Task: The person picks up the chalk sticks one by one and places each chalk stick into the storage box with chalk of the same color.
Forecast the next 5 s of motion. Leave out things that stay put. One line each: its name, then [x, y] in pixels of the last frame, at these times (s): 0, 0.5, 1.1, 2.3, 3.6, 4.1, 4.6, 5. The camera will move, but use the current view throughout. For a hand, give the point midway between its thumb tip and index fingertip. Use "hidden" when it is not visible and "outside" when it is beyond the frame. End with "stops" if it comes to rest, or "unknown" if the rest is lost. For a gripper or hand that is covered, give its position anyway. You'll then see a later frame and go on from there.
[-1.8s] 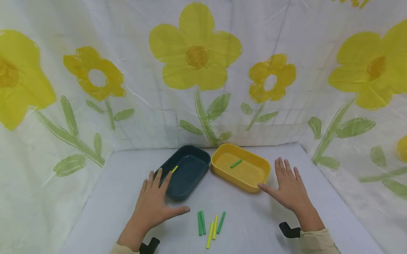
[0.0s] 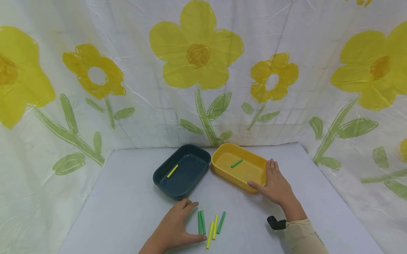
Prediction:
green chalk stick: [200, 223] [200, 223] [200, 223] [202, 220] [208, 207] [211, 206] [213, 203] [215, 201]
left hand: [200, 220] [201, 224] [200, 225] [202, 223] [209, 209] [211, 208] [212, 205] [214, 204]

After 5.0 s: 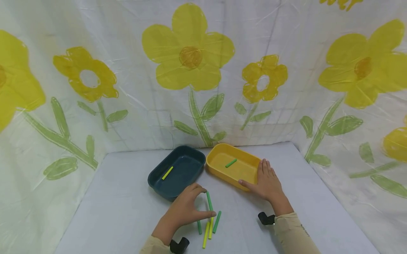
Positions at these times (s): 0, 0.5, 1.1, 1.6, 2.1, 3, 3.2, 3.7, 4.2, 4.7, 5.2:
green chalk stick: [210, 201] [211, 198] [213, 195] [213, 191] [215, 190] [218, 185] [220, 183] [222, 181] [225, 179] [228, 174] [226, 169]
left hand: [209, 203] [211, 200] [213, 196] [213, 192] [215, 191] [218, 186] [221, 183] [224, 182] [224, 181] [226, 175] [225, 170]

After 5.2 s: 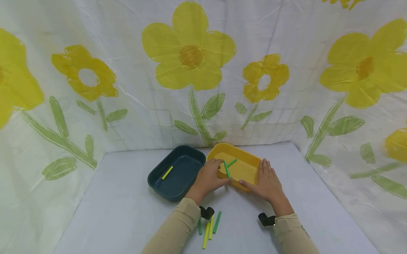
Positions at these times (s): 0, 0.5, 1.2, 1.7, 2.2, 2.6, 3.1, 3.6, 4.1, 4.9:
green chalk stick: [227, 169] [224, 167] [250, 168] stops
left hand: [226, 170] [224, 167] [224, 172] [223, 180] [221, 188] [218, 194] [214, 200] [208, 204] [205, 208] [201, 217]

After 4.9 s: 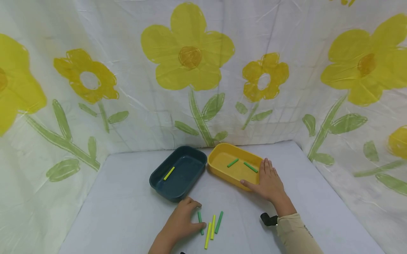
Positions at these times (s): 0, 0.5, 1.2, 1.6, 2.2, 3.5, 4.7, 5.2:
green chalk stick: [200, 222] [200, 222] [201, 224] [200, 223] [202, 221] [202, 218] [205, 217] [208, 215]
left hand: [202, 217] [202, 220] [202, 226] [203, 225] [203, 224] [203, 220] [206, 219] [208, 217]

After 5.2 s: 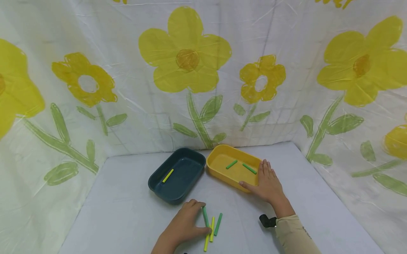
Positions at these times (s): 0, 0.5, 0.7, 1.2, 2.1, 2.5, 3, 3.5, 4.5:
green chalk stick: [205, 217] [208, 213] [207, 212] [208, 210] [213, 205] [215, 202] [218, 198] [222, 193] [224, 184]
left hand: [207, 219] [209, 215] [208, 213] [209, 211] [214, 205] [216, 202] [219, 198] [222, 194] [224, 184]

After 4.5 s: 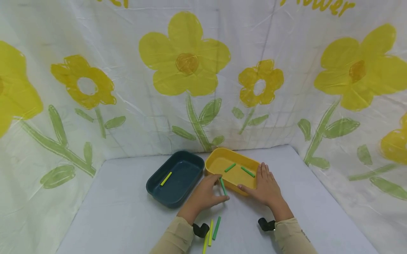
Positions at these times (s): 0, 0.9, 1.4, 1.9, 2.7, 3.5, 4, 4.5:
green chalk stick: [223, 187] [225, 181] [226, 175] [231, 180] stops
left hand: [223, 187] [224, 180] [225, 175] [226, 172] [222, 183] [219, 209] [219, 220] [219, 225]

